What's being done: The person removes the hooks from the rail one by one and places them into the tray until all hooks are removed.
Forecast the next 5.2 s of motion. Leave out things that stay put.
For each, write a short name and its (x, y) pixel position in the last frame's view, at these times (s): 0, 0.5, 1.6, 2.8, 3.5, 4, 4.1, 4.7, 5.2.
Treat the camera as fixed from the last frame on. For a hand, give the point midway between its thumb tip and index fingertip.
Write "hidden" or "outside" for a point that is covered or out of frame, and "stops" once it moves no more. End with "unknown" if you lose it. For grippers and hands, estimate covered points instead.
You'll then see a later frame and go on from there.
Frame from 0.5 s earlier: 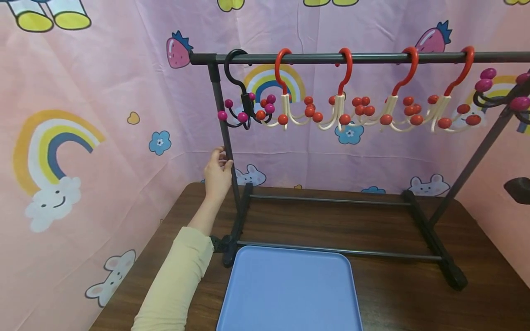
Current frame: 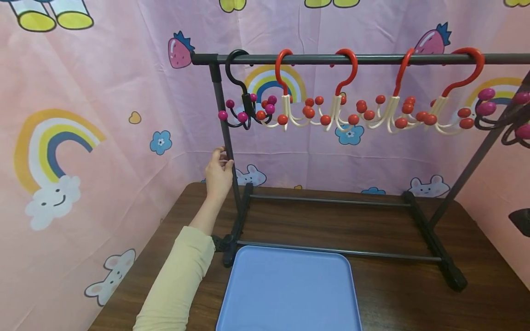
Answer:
black hook with magenta balls: hidden (483, 142) (360, 203) (282, 249) (256, 259) stops

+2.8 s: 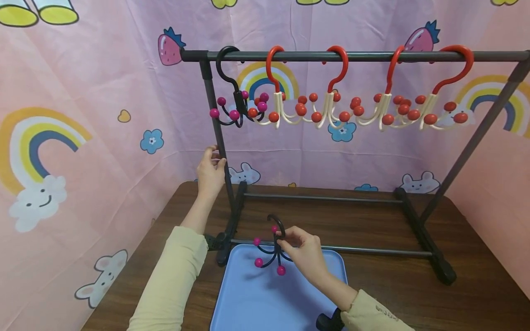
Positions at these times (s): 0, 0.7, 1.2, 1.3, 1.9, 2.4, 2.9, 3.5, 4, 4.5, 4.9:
black hook with magenta balls: (276, 246) (250, 258) stops
red and cream hook: (431, 99) (431, 99) (431, 99) (431, 99) (431, 99) (431, 99) (431, 99) (431, 99) (431, 99) (443, 94) (462, 88)
right hand: (269, 239) (243, 251) (239, 256) (239, 256) (280, 219) (335, 181) (408, 106) (454, 74) (435, 80) (449, 73) (469, 63)

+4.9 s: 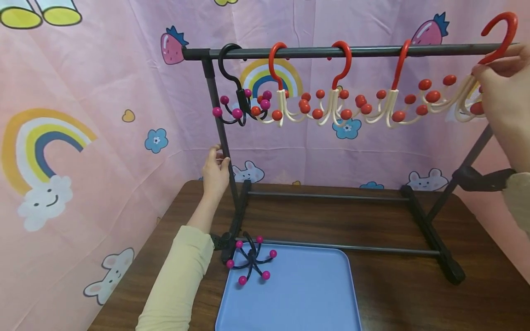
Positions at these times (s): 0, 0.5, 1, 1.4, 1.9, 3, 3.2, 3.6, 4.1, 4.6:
red and cream hook: (472, 83) (473, 111) (428, 158) (378, 191) (334, 219) (286, 257) (282, 261) stops
right hand: (479, 56) (477, 90) (428, 142) (375, 179) (328, 210) (279, 249) (275, 253) (275, 254) (310, 223) (360, 163)

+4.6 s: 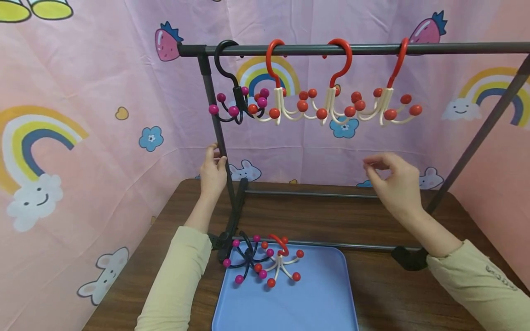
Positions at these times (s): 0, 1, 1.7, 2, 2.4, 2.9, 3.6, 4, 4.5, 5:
red and cream hook: (387, 94) (388, 93) (398, 84) (401, 87) (405, 108) (382, 156) (351, 216) (337, 238) (321, 256) (313, 265)
right hand: (357, 163) (382, 69) (393, 60) (399, 63) (404, 87) (379, 139) (345, 204) (331, 229) (313, 250) (307, 261)

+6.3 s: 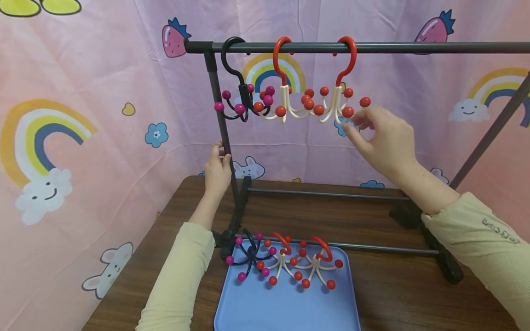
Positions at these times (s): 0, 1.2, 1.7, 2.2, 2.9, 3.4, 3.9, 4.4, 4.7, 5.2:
red and cream hook: (337, 92) (338, 92) (343, 76) (343, 102) (307, 176) (285, 220) (271, 257) (260, 283) (256, 289) (253, 293)
right hand: (343, 124) (329, 67) (338, 48) (336, 77) (297, 157) (271, 207) (254, 243) (243, 270) (242, 278) (241, 286)

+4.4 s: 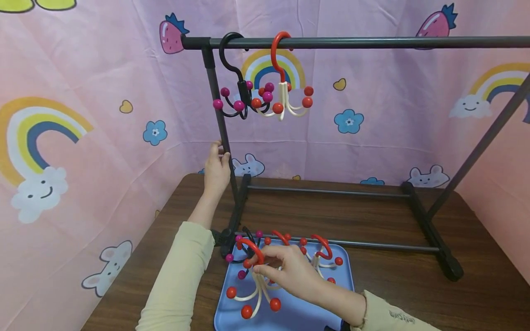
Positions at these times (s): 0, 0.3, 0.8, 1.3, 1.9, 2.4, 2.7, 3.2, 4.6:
red and cream hook: (259, 280) (256, 286) (253, 290) stops
red and cream hook: (283, 88) (283, 88) (283, 88) (283, 88) (283, 88) (283, 88) (283, 88) (283, 88) (297, 88)
left hand: (218, 147) (218, 147) (218, 147) (218, 148) (218, 148) (218, 145) (218, 136) stops
right hand: (243, 267) (242, 275) (241, 283) (241, 275) (266, 186) (278, 114) (285, 91) (275, 68) (283, 60)

